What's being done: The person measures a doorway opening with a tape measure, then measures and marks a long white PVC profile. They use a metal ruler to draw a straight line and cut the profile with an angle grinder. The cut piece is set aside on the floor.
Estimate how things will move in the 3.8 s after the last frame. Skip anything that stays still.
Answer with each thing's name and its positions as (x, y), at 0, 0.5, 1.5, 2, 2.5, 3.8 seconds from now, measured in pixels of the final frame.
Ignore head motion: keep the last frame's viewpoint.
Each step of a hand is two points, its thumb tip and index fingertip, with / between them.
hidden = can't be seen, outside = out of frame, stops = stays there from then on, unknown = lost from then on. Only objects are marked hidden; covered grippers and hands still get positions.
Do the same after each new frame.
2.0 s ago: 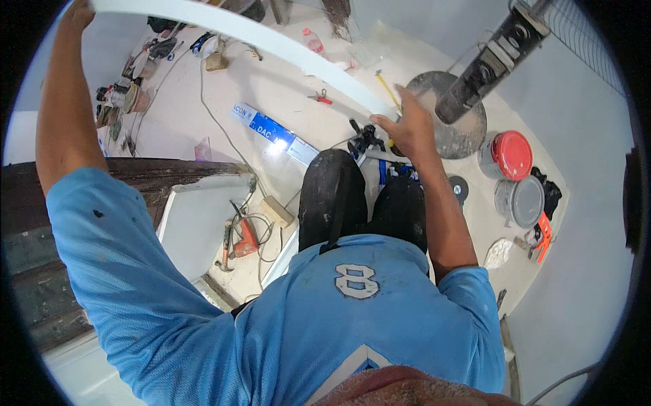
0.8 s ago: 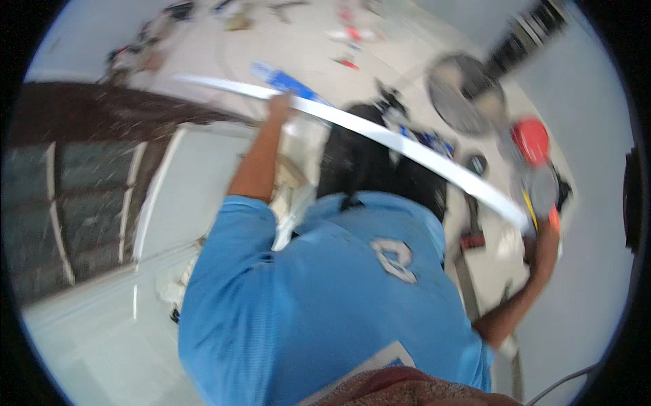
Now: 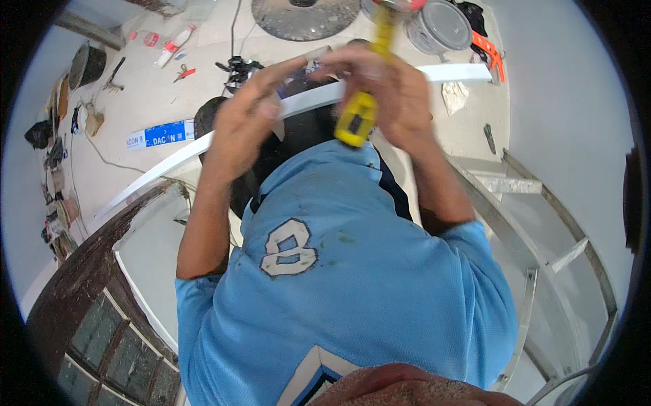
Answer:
long white PVC profile: (295, 104) (295, 104) (295, 104) (419, 101) (374, 92) (214, 140)
yellow and black tape measure: (358, 115) (204, 122) (302, 119) (408, 72) (398, 76) (211, 162)
left hand: (281, 98)/(292, 66) (197, 90)/(216, 92) (335, 97)/(330, 115) (435, 77)/(427, 87) (426, 78)/(418, 86) (227, 136)/(214, 139)
right hand: (362, 67)/(328, 65) (389, 130)/(389, 136) (392, 99)/(393, 92) (498, 79)/(486, 77) (477, 73)/(475, 70) (455, 78)/(457, 70)

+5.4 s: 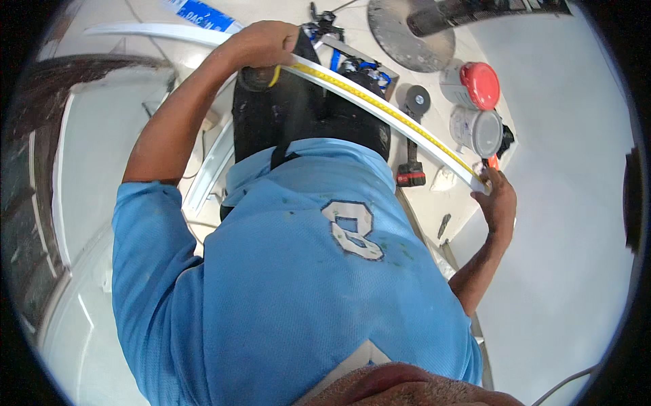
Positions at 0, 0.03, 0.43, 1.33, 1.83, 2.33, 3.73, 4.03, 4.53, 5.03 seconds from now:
long white PVC profile: (310, 72) (313, 73) (376, 106) (373, 100) (318, 71) (312, 70) (321, 74) stops
yellow and black tape measure: (258, 77) (258, 76) (294, 80) (302, 78) (260, 77) (265, 81) stops
black marker pen with white cap: hidden hidden (497, 209) (497, 205) hidden hidden (380, 88) (378, 87) (379, 87) (386, 90)
left hand: (286, 60)/(283, 46) (288, 58)/(286, 44) (298, 61)/(292, 60) (301, 60)/(295, 57) (295, 64)/(279, 59) (296, 65)/(282, 60) stops
right hand: (475, 194)/(484, 178) (476, 195)/(485, 178) (475, 174)/(475, 163) (474, 170)/(476, 158) (473, 182)/(480, 165) (501, 158)/(497, 144) (351, 83)/(350, 77) (350, 82)/(350, 76) (352, 82)/(351, 80) (357, 79)/(357, 74)

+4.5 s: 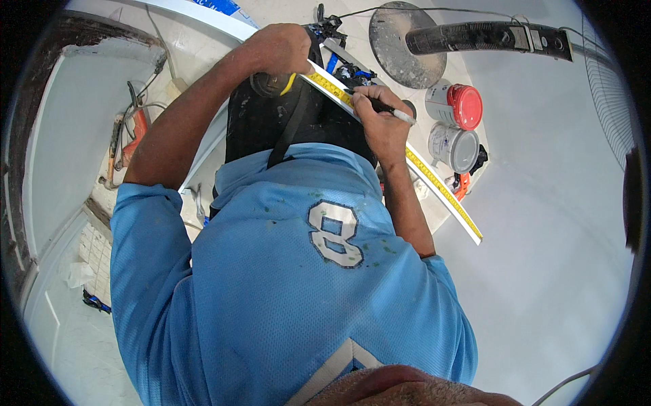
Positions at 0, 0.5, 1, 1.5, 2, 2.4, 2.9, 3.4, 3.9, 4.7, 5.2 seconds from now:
long white PVC profile: (321, 82) (322, 82) (336, 92) (294, 56) (304, 42) (347, 67) (402, 64) (440, 73) (480, 93) (518, 192) (509, 185)
yellow and black tape measure: (273, 83) (272, 84) (273, 122) (311, 131) (202, 144) (216, 149) (216, 149) hidden hidden hidden hidden
black marker pen with white cap: (384, 107) (390, 111) (416, 116) (411, 121) (421, 121) (412, 131) (467, 208) (432, 155) (408, 125) (484, 199) (472, 188)
metal try square ruler with wooden handle: (346, 57) (346, 57) (346, 57) (346, 57) (346, 57) (346, 57) (346, 57) (361, 88) (391, 88) (498, 134) (484, 120)
left hand: (305, 73)/(289, 62) (302, 73)/(289, 63) (313, 117)/(310, 105) (322, 141)/(312, 126) (206, 117)/(198, 119) (245, 77)/(229, 53) (377, 57)/(381, 41) (420, 72)/(428, 52) (466, 89)/(470, 77) (513, 185)/(508, 172) (506, 181)/(493, 160)
right hand: (359, 97)/(358, 94) (365, 95)/(365, 90) (394, 106)/(390, 111) (386, 121)/(393, 124) (383, 121)/(400, 108) (391, 109)/(407, 102) (457, 166)/(448, 151) (365, 99)/(375, 94) (395, 128)/(407, 128) (489, 188)/(483, 170) (478, 172)/(473, 160)

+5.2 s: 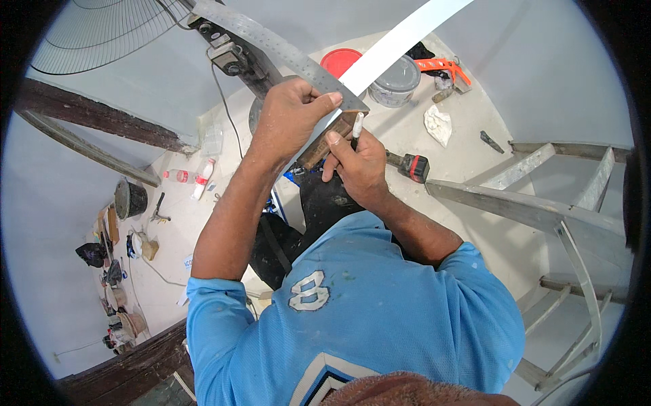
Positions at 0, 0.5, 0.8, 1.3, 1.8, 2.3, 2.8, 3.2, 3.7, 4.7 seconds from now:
long white PVC profile: (351, 81) (354, 82) (354, 84) (353, 87) (351, 88) (352, 87) (350, 88) (352, 93) (352, 96) (355, 91)
black marker pen with white cap: (356, 134) (360, 136) (361, 138) (360, 138) (412, 130) (386, 116) (406, 132) (388, 134) stops
metal try square ruler with wooden handle: (323, 79) (327, 80) (328, 81) (330, 82) (326, 83) (327, 85) (325, 84) (329, 92) (318, 93) (324, 89)
left hand: (337, 96)/(324, 107) (341, 97)/(327, 110) (342, 98)/(327, 108) (344, 100)/(326, 110) (342, 101)/(325, 111) (342, 102)/(327, 113) (340, 101)/(325, 110) (342, 111)/(331, 112) (343, 116)/(342, 113) (346, 115)/(341, 108)
right hand: (329, 135)/(324, 134) (336, 135)/(330, 136) (337, 135)/(331, 136) (334, 138)/(331, 146) (392, 126)/(390, 111) (364, 114)/(361, 98) (381, 123)/(379, 113) (356, 124)/(350, 121) (355, 124)/(349, 119) (353, 119)/(350, 114)

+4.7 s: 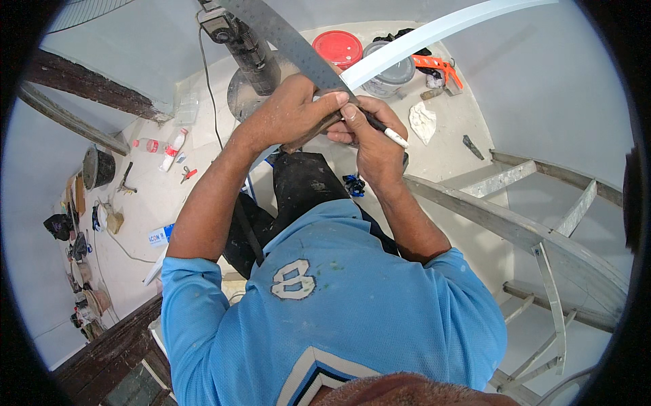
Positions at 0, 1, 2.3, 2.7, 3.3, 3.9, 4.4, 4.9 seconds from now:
long white PVC profile: (352, 78) (344, 74) (276, 96) (252, 140) (226, 210) (195, 212) (181, 228) (200, 301)
black marker pen with white cap: (380, 126) (392, 122) (450, 164) hidden hidden hidden hidden hidden
metal try square ruler with wooden handle: (317, 71) (302, 69) (445, 131) (438, 127) (431, 117) (398, 139) stops
left hand: (339, 103)/(333, 94) (333, 96)/(328, 88) (271, 119)/(270, 92) (236, 166)/(229, 140) (221, 220)/(219, 211) (194, 213)/(196, 203) (136, 221)/(127, 226) (118, 259)/(127, 247)
right hand: (347, 108)/(343, 102) (369, 112)/(367, 97) (443, 144)/(440, 146) (435, 147)/(436, 142) (430, 129)/(429, 132) (420, 105)/(396, 109) (283, 226)/(259, 212) (242, 341)/(222, 319)

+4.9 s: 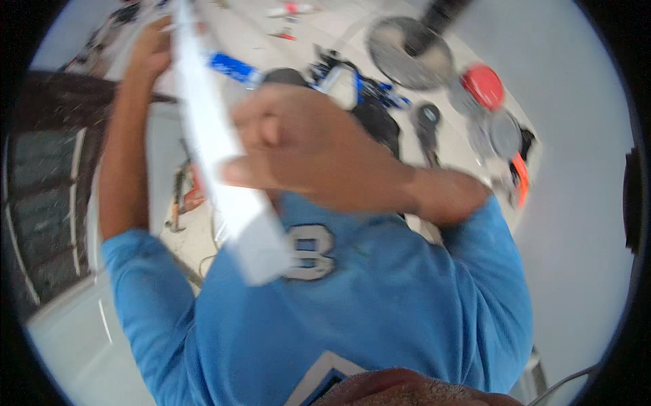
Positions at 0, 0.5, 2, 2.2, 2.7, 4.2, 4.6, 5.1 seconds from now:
long white PVC profile: (206, 117) (151, 156) (186, 144) stops
cordless angle grinder with red battery: (428, 137) (428, 137) (251, 112) (246, 119) (236, 128) stops
left hand: (172, 20)/(189, 21) (155, 140)/(155, 145) (207, 182)/(189, 180) (204, 185)/(189, 182) (199, 192)/(186, 196) stops
right hand: (239, 184)/(240, 141) (380, 125)/(387, 114) (275, 130)/(265, 111) (266, 133)/(257, 112) (256, 138)/(247, 120) (251, 140)/(243, 121) stops

